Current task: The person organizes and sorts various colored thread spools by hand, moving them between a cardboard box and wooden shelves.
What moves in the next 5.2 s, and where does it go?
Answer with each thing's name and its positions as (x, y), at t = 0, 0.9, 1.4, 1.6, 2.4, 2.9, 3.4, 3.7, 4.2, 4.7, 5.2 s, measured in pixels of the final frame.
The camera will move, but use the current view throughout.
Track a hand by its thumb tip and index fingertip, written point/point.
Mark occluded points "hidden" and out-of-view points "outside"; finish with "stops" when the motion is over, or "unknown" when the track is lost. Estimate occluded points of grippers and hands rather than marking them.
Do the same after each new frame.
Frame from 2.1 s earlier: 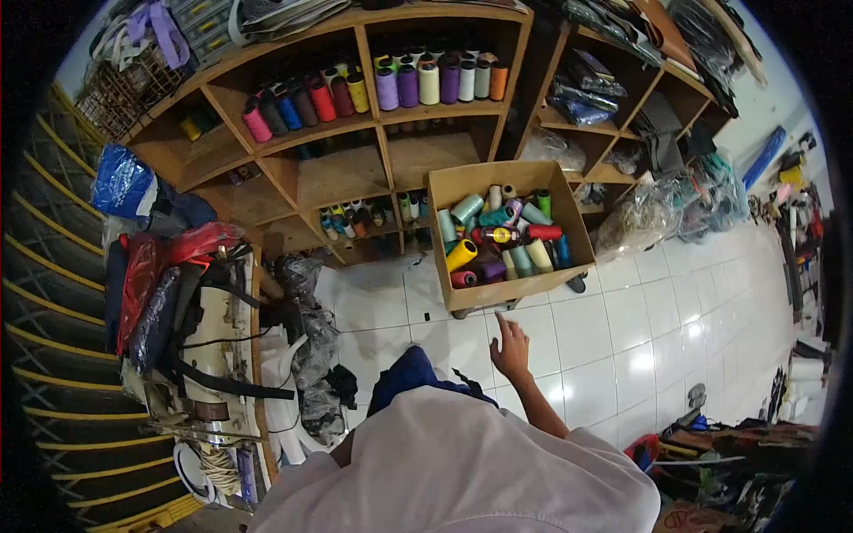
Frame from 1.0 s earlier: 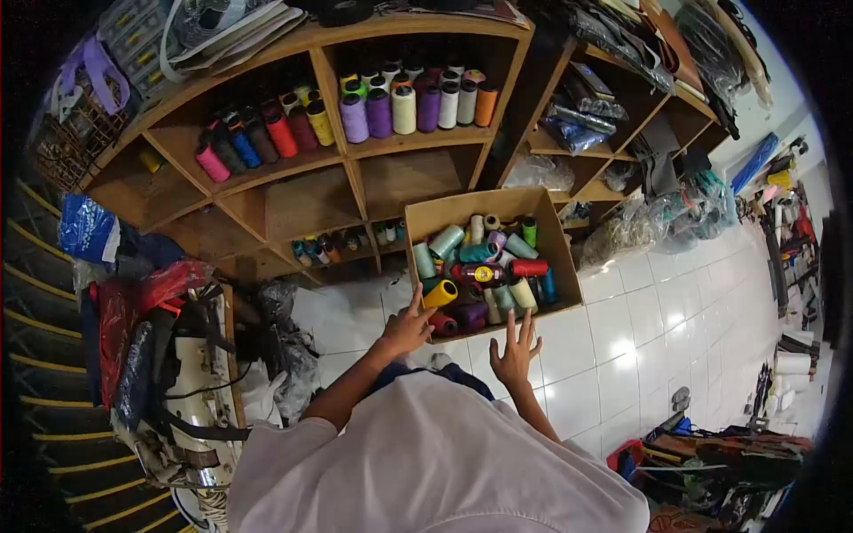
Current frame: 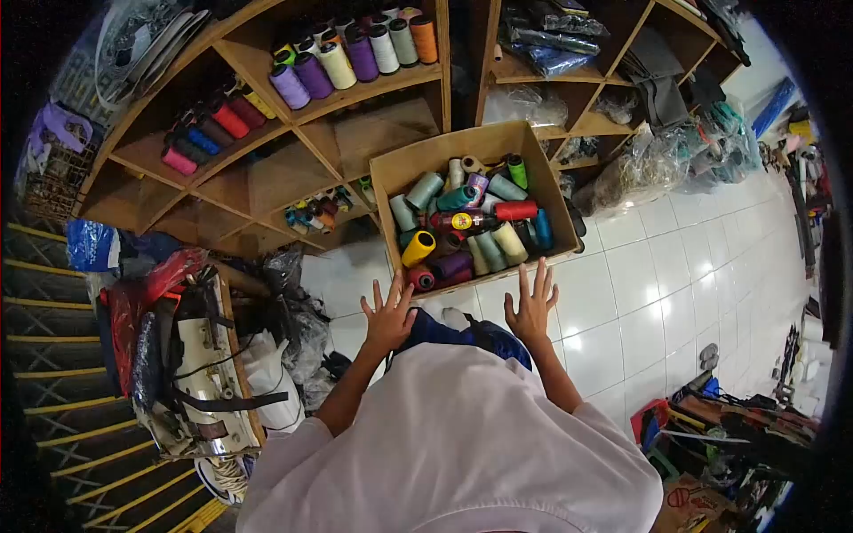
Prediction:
lavender thread spool: (476, 189) (475, 183) (504, 212) (481, 207) (357, 129) (339, 112) stops
left hand: (415, 313)/(410, 287) (371, 347)/(341, 337) (374, 335)/(357, 327) (381, 308)/(366, 294) (351, 338)/(356, 305) (361, 328)/(352, 299) (362, 331)/(352, 309) (362, 329)/(353, 311) (367, 328)/(360, 314) (378, 320)/(368, 310) (382, 326)/(371, 314)
right hand: (509, 295)/(521, 264) (477, 189)/(472, 183) (509, 215)/(514, 226) (481, 211)/(476, 217) (346, 141)/(365, 137) (338, 121)/(349, 118) (333, 124)/(348, 117) (334, 122)/(351, 115) (343, 148)/(351, 130) (385, 218)/(383, 209) (487, 172)/(488, 167)

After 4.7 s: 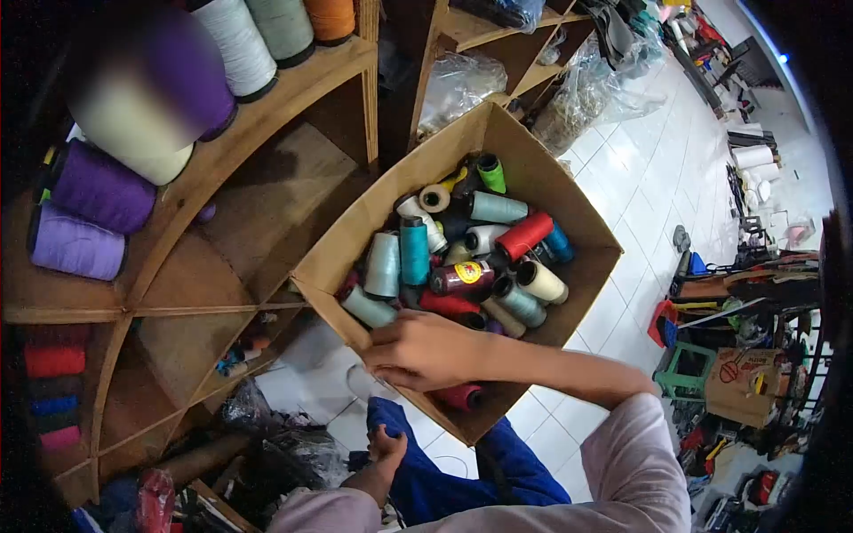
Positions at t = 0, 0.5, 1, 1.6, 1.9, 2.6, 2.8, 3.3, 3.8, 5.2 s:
black thread spool: (462, 203) (459, 213) (456, 223) (472, 174) (356, 198) (216, 169) (217, 164) (222, 161) hidden hidden
maroon thread spool with yellow label: (462, 277) (462, 277) (462, 277) (462, 277) (462, 277) (462, 277) (462, 277) (462, 277) (462, 277) (657, 418)
left hand: (403, 433)/(382, 426) (407, 432)/(384, 424) (412, 431)/(388, 424) (409, 434)/(387, 428) (408, 435)/(386, 425) (391, 438)/(375, 432) (389, 436)/(371, 432) (388, 434)/(366, 426) (398, 438)/(382, 433) (397, 289)/(374, 307)
right hand: (389, 378)/(375, 363) (469, 198)/(465, 189) (463, 205)/(461, 187) (468, 188)/(464, 155) (368, 212)/(353, 166) (209, 190)/(220, 167) (216, 183)/(220, 170) (228, 189)/(231, 178) (235, 239)/(235, 214) (645, 422)/(662, 411)

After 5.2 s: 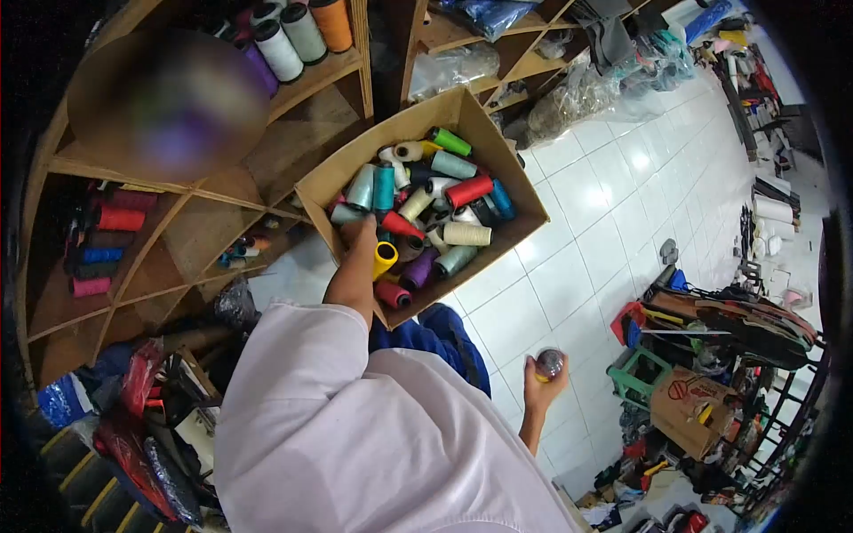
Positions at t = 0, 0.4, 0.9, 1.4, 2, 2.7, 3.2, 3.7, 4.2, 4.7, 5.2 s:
maroon thread spool with yellow label: (548, 364) (490, 248) (409, 208) (402, 210) (384, 203) (510, 232) (408, 195) stops
red thread spool with yellow label: hidden hidden hidden hidden hidden (498, 203) (496, 198) (489, 202) (479, 206) (491, 142) (474, 213)
red thread spool with yellow label: hidden hidden hidden hidden (441, 217) (441, 217) (441, 214) (456, 205) (459, 197) (442, 244) (449, 264)
left hand: (370, 212)/(352, 223) (399, 230)/(388, 222) (374, 221)/(360, 226) (366, 216)/(362, 222) (406, 268)/(394, 263) (384, 208)/(377, 197) (415, 240)/(399, 221) (416, 244)/(415, 212) (424, 227)/(419, 197) (394, 242)/(391, 241) (400, 241)/(397, 223)
right hand: (529, 357)/(548, 355) (477, 255)/(476, 230) (396, 178)/(399, 192) (384, 184)/(384, 195) (377, 174)/(377, 184) (507, 234)/(514, 222) (496, 210)/(508, 173) (493, 213)/(493, 209) (500, 202)/(479, 220) (537, 165)/(496, 142) (483, 190)/(453, 200)

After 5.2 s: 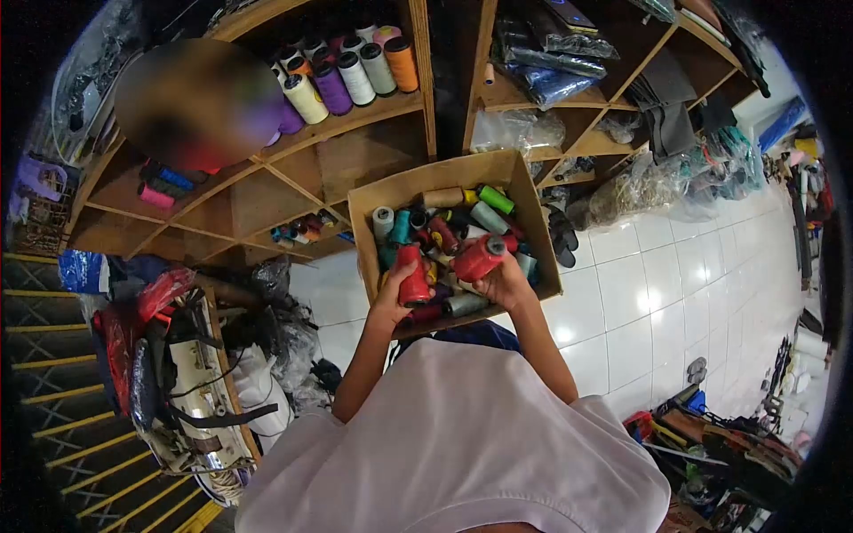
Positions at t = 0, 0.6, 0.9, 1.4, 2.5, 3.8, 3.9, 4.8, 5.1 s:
red thread spool with yellow label: (480, 259) (499, 196) (494, 185) (476, 249) (449, 313) (359, 125) (358, 124) hidden hidden
red thread spool with yellow label: (412, 274) (400, 212) (386, 236) (423, 261) (399, 282) hidden hidden (424, 237) (422, 242)
left hand: (410, 263)/(416, 250) (388, 240)/(377, 204) (339, 250)/(377, 217) (431, 275)/(419, 260) (400, 292)/(408, 286) (417, 280)/(416, 259) (411, 283)/(410, 262) (407, 286)/(408, 267) (415, 283)/(417, 265)
right hand: (490, 239)/(464, 242) (514, 231)/(504, 201) (516, 187)/(478, 188) (477, 252)/(479, 241) (441, 317)/(440, 310) (358, 133)/(365, 132) (353, 132)/(359, 132) (349, 130)/(356, 121) (348, 141)/(355, 124)

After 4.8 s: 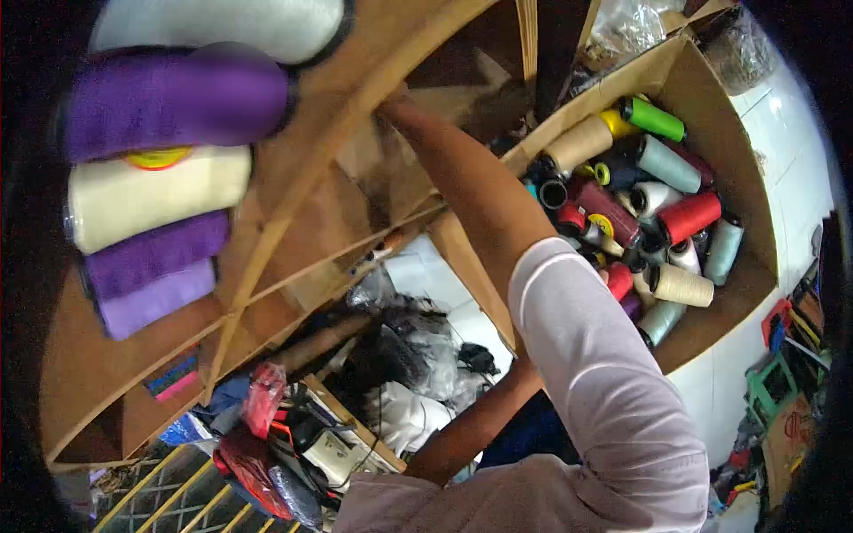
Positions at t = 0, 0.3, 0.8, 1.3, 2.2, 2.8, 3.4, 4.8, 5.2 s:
maroon thread spool with yellow label: (604, 213) (604, 213) (604, 213) (604, 213) (632, 244) (641, 303) (632, 343) (564, 245) (591, 237)
red thread spool with yellow label: (616, 281) (614, 288) (611, 298) (620, 335) (705, 304) (789, 281) (708, 293) (645, 314) (634, 308)
left hand: (588, 340)/(579, 303) (598, 330)/(592, 294) (611, 316)/(599, 281) (623, 350)/(600, 322) (640, 225)/(619, 224) (550, 425)/(556, 327) (594, 348)/(585, 317) (537, 237)/(582, 230) (580, 233)/(607, 236)
right hand: (354, 95)/(354, 76) (363, 120)/(354, 88) unknown

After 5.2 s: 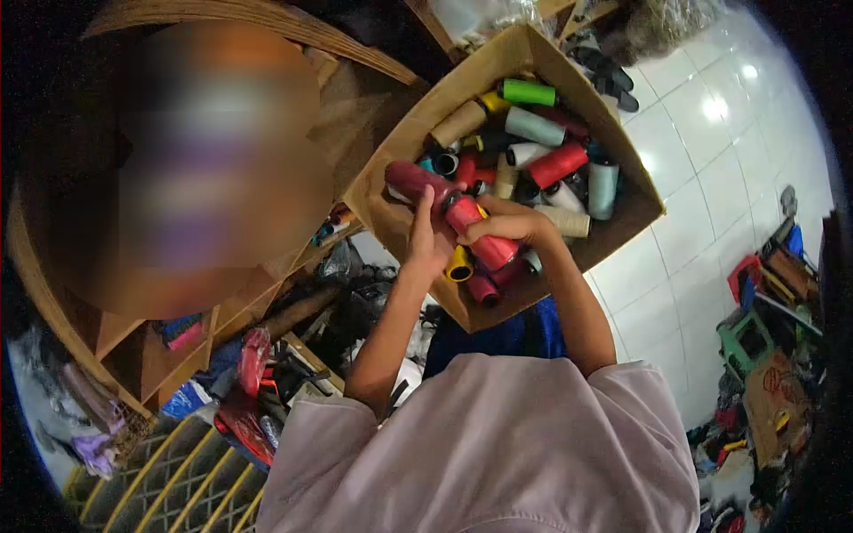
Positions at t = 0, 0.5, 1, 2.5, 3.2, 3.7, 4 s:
maroon thread spool with yellow label: (420, 187) (369, 153) (331, 113) (306, 99) (303, 108) hidden hidden
red thread spool with yellow label: (481, 233) (426, 224) (465, 236) (479, 244) (508, 253) (499, 263) (522, 231)
left hand: (424, 186)/(456, 186) (376, 166)/(366, 154) (347, 115)/(328, 105) (340, 91)/(330, 84) (327, 190)/(326, 180) (463, 340)/(462, 334) (475, 340)/(476, 338)
right hand: (464, 239)/(465, 227) (413, 238)/(414, 221) (454, 249)/(455, 226) (469, 263)/(461, 232) (503, 266)/(510, 228) (498, 275)/(502, 234) (563, 237)/(534, 212)

